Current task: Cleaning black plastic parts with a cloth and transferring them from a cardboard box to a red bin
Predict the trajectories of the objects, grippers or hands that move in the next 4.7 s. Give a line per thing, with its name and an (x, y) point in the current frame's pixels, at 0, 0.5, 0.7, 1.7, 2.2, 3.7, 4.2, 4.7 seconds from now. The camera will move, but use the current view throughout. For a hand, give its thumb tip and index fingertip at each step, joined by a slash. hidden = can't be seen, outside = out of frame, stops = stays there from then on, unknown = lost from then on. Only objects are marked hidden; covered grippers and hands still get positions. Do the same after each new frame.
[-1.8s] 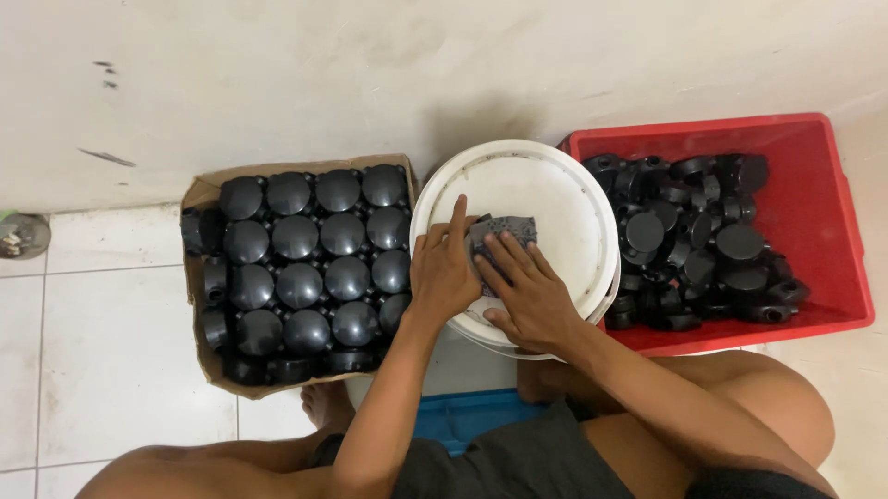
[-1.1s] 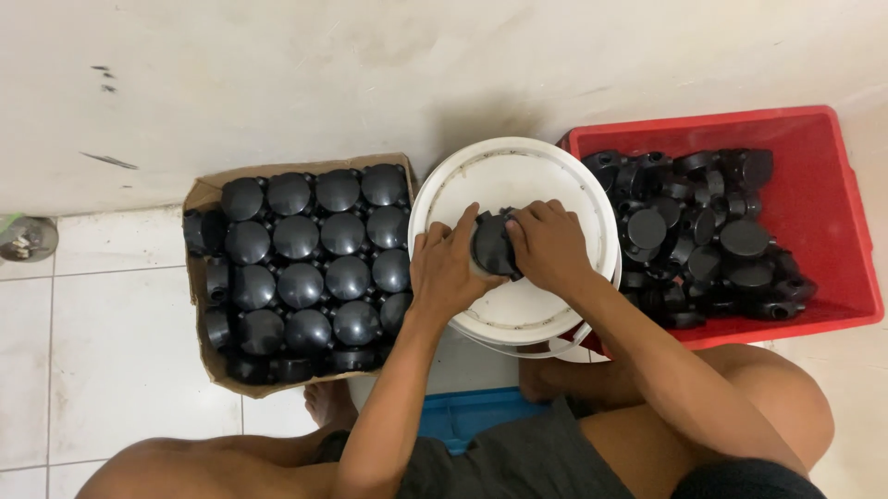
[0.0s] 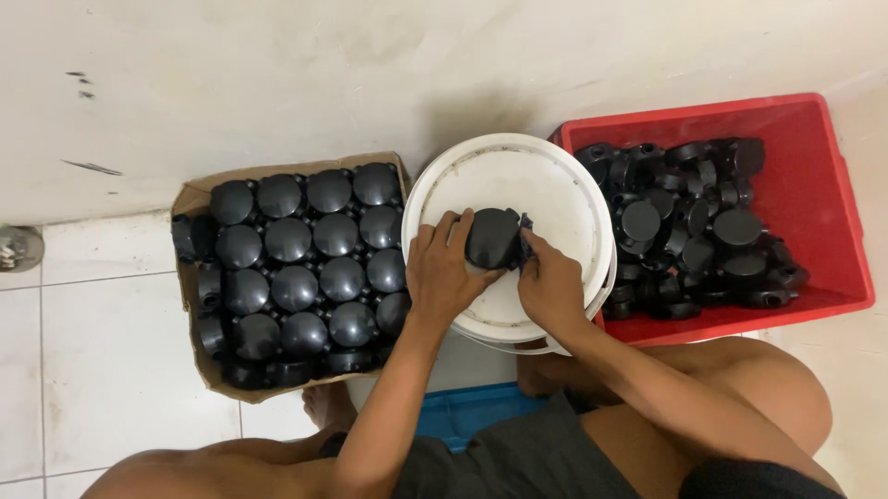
dark blue patterned cloth: (524, 236) (519, 256) (517, 261) (524, 247) (519, 238) (512, 223) (504, 226) (496, 202)
round black plastic part: (493, 238) (492, 235) (491, 234) (487, 224) (487, 231) (472, 239) (471, 238) (466, 234)
left hand: (501, 268)/(470, 211) (505, 266)/(470, 209) (505, 264)/(466, 210) (498, 258)/(468, 199) (479, 245)/(479, 212) (475, 254)/(472, 217) (482, 244)/(476, 213) (474, 247)/(464, 210)
right hand: (533, 259)/(527, 230) (530, 271)/(525, 237) (530, 272)/(524, 242) (506, 244)/(511, 258) (488, 249)/(514, 261) (502, 245)/(503, 246) (490, 242)/(507, 247) (506, 237)/(498, 212)

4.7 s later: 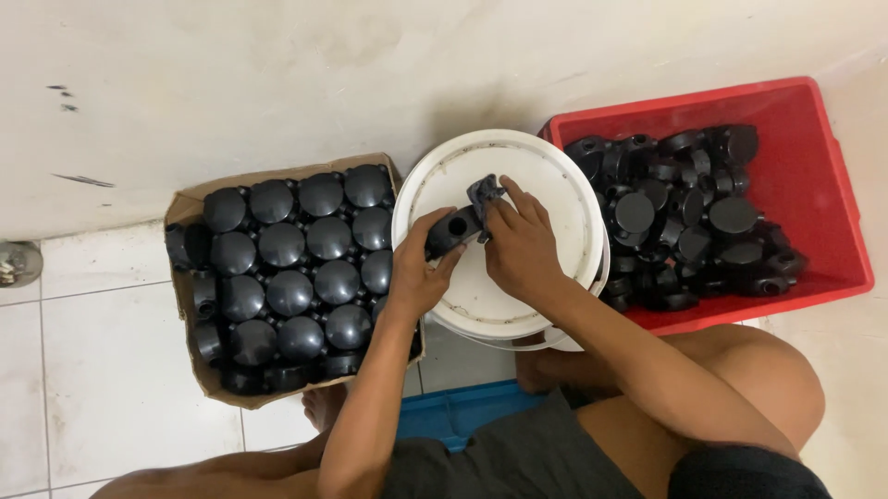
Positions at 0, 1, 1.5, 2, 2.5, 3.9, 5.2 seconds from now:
dark blue patterned cloth: (484, 198) (497, 209) (487, 208) (488, 196) (502, 220) (477, 237) (522, 212)
round black plastic part: (454, 231) (456, 239) (450, 234) (454, 234) (472, 236) (451, 236) (470, 239)
left hand: (462, 244)/(450, 208) (466, 256)/(456, 221) (477, 255)/(456, 194) (469, 250)/(463, 197) (460, 225)/(473, 194) (413, 211)/(452, 202) (434, 216)/(464, 198)
right hand: (495, 233)/(486, 209) (480, 232)/(496, 246) (481, 232)/(479, 234) (481, 219)/(477, 225) (506, 213)/(492, 250) (457, 278)/(479, 238) (518, 222)/(525, 206)

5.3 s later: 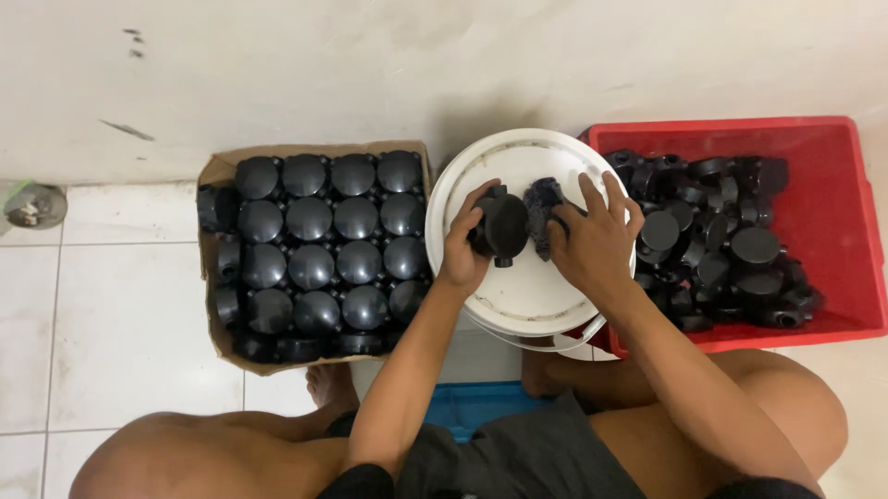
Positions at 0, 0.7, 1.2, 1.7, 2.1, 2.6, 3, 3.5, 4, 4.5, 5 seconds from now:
round black plastic part: (501, 226) (438, 187) (365, 240) (386, 296) (404, 301) stops
left hand: (476, 204)/(495, 180) (395, 186)/(396, 161) (346, 244)/(337, 218) (369, 304)/(365, 285) (370, 301)/(375, 282) (378, 304)/(373, 284) (366, 229)/(373, 229) (531, 214)/(531, 220) (707, 263)/(709, 266) (685, 296)/(642, 273) (658, 295)/(616, 283)
right hand: (552, 223)/(559, 211) (445, 219)/(469, 174) (372, 236)/(375, 219) (393, 298)/(390, 262) (418, 306)/(425, 283) (412, 311)/(415, 279) (449, 249)/(439, 233) (603, 227)/(599, 214) (772, 248)/(759, 238) (638, 280)/(625, 284) (625, 289)/(616, 292)

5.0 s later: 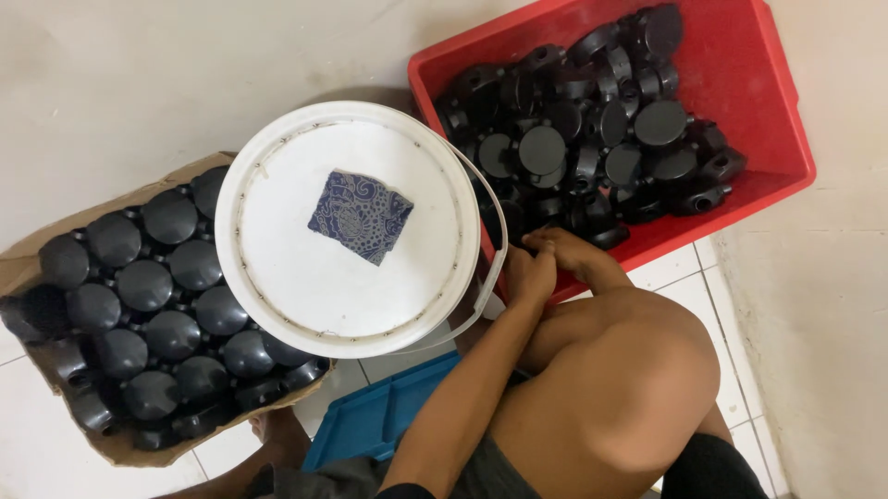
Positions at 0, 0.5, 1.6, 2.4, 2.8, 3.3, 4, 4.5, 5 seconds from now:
dark blue patterned cloth: (361, 216) (361, 216) (353, 218) (298, 246) (302, 243) (308, 238) (351, 222) (358, 217) (349, 269)
round black plastic part: hidden (557, 223) (269, 284) (274, 275) (275, 272) (275, 276) (290, 265) (310, 259) (304, 250)
left hand: (543, 242)/(505, 235) (566, 260)/(556, 212) (254, 303)/(237, 256) (307, 299)/(217, 221) (316, 302)/(215, 219) (305, 303)/(210, 222) (323, 300)/(226, 217) (337, 304)/(285, 222) (331, 289)/(264, 222)
right hand: (525, 231)/(522, 233) (581, 202)/(577, 203) (352, 217)/(350, 199) (298, 325)/(280, 281) (309, 302)/(280, 259) (307, 299)/(299, 237) (339, 248)/(355, 212) (347, 232)/(373, 241) (339, 281)/(362, 296)

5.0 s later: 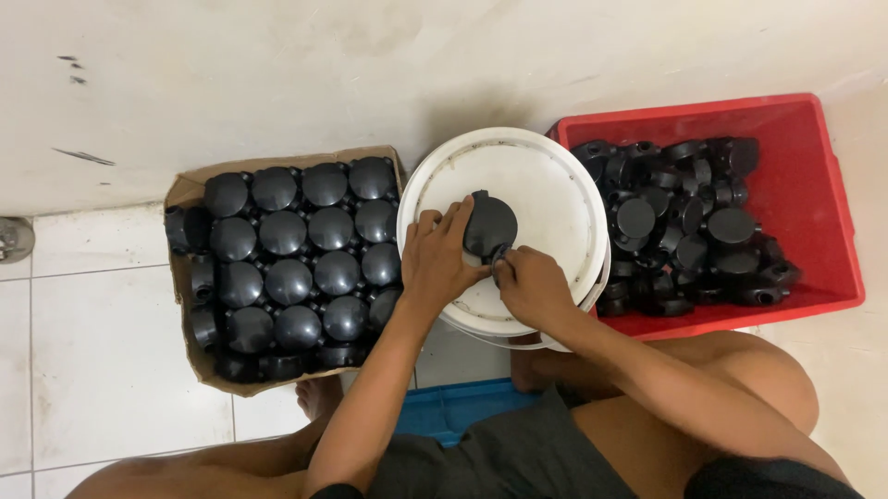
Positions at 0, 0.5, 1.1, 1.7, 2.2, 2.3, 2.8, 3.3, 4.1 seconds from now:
dark blue patterned cloth: (498, 258) (484, 223) (515, 213) (521, 231) (519, 248) (519, 260) (521, 238) (506, 234) (510, 215)
left hand: (495, 264)/(469, 197) (483, 269)/(453, 185) (465, 257)/(488, 218) (495, 255)/(482, 211) (494, 247)/(472, 208) (492, 253)/(474, 212) (493, 255)/(484, 207) stops
right hand: (499, 261)/(507, 281) (477, 267)/(462, 232) (511, 225)/(512, 206) (531, 232)/(520, 225) (511, 237)/(504, 227) (508, 239)/(499, 234) (518, 219)/(518, 223) (504, 222)/(510, 250) (507, 215)/(515, 235)

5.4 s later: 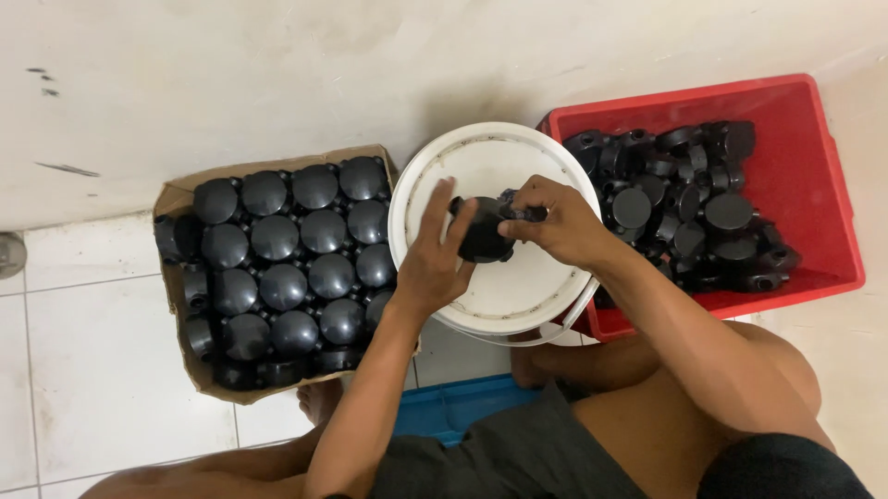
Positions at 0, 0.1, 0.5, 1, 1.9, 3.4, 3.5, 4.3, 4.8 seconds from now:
dark blue patterned cloth: (516, 207) (520, 206) (518, 169) (496, 192) (512, 216) (473, 249) (482, 238) (479, 197) (467, 200)
round black plastic part: (484, 230) (476, 225) (480, 217) (475, 226) (481, 224) (469, 215) (465, 214) (456, 221) (449, 217)
left hand: (474, 241)/(475, 196) (475, 243)/(447, 183) (484, 246)/(455, 186) (484, 251)/(471, 199) (494, 258)/(473, 191) (470, 254)/(433, 179) (469, 252)/(431, 176) (479, 253)/(432, 185) (475, 247)/(435, 186)
right hand: (503, 227)/(510, 225) (502, 229)/(513, 225) (525, 195)/(512, 177) (486, 219)/(490, 194) (505, 239)/(508, 236) (469, 289)/(463, 236) (474, 277)/(470, 226) (460, 261)/(462, 197) (464, 250)/(459, 193)

